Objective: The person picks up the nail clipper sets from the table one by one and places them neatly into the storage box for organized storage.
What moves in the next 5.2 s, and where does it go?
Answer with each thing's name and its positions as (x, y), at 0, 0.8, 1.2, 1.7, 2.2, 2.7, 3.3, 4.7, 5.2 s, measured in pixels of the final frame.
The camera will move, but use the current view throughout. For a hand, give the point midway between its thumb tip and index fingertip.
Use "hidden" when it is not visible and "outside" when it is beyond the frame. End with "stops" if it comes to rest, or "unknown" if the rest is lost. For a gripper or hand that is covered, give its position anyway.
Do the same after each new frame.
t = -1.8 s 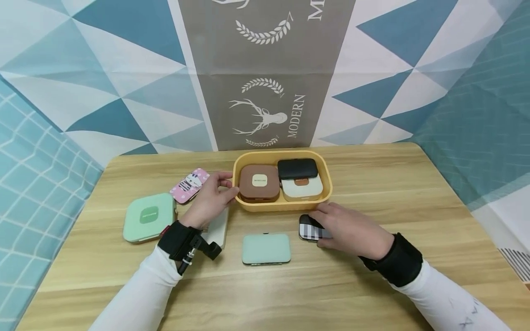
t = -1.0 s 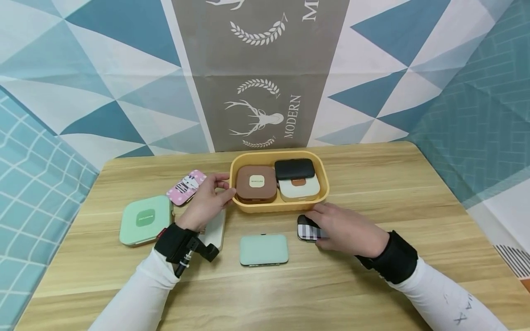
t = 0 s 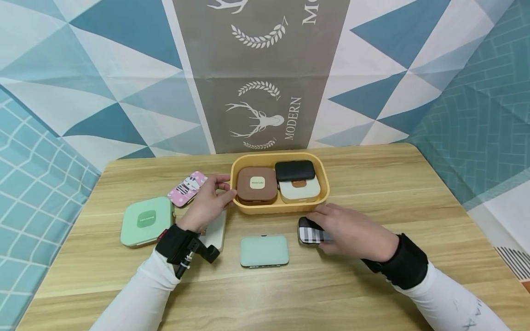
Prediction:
plaid manicure case with dark flap: (316, 232) (318, 228) (318, 225) (318, 217) (316, 209) (311, 199) (307, 190) (299, 187) (300, 187)
right hand: (310, 234) (311, 230) (311, 227) (312, 220) (310, 211) (304, 200) (299, 192) (293, 189) (292, 190)

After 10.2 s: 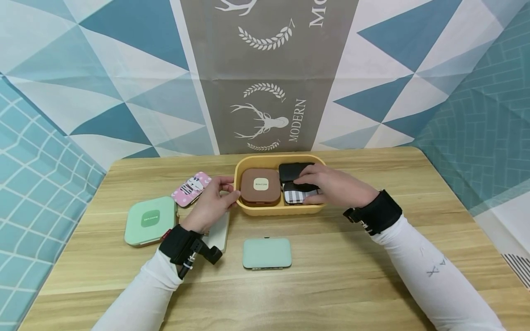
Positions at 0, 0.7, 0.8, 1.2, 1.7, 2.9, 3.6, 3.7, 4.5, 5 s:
right hand: (295, 195) (303, 181) (305, 178) (316, 169) (324, 170) stops

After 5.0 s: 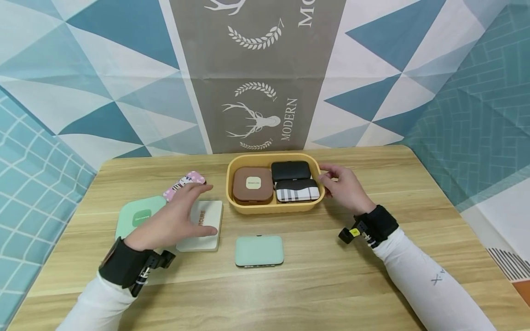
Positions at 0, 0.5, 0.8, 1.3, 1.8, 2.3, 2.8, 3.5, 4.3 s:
white MANICURE box: (201, 224) (201, 224) (201, 224) (201, 224) (201, 224) (203, 224) (202, 219) (197, 214) (201, 202)
left hand: (207, 208) (205, 223) (205, 227) (204, 230) (203, 229) (204, 229) (201, 224) (197, 219) (198, 207)

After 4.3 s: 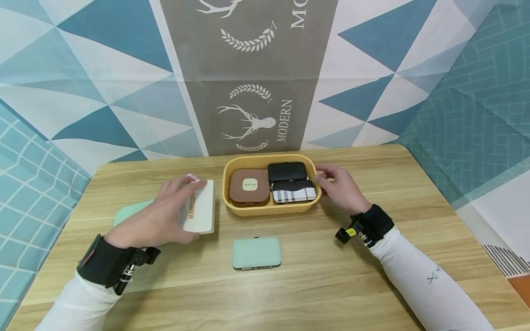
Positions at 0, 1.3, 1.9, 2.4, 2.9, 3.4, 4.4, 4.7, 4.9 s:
white MANICURE box: (195, 207) (219, 187) (233, 182) (238, 179) (244, 177) (248, 177) (254, 181) stops
left hand: (195, 210) (217, 188) (231, 183) (236, 181) (243, 179) (247, 178) (253, 182) stops

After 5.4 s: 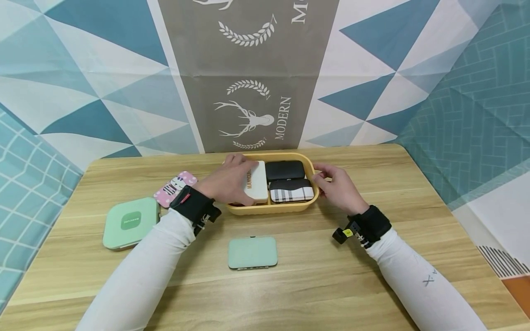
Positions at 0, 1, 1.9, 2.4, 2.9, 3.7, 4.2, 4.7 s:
left hand: (252, 183) (252, 184) (251, 181) (248, 179) (240, 180) (226, 183) (213, 186) (197, 192)

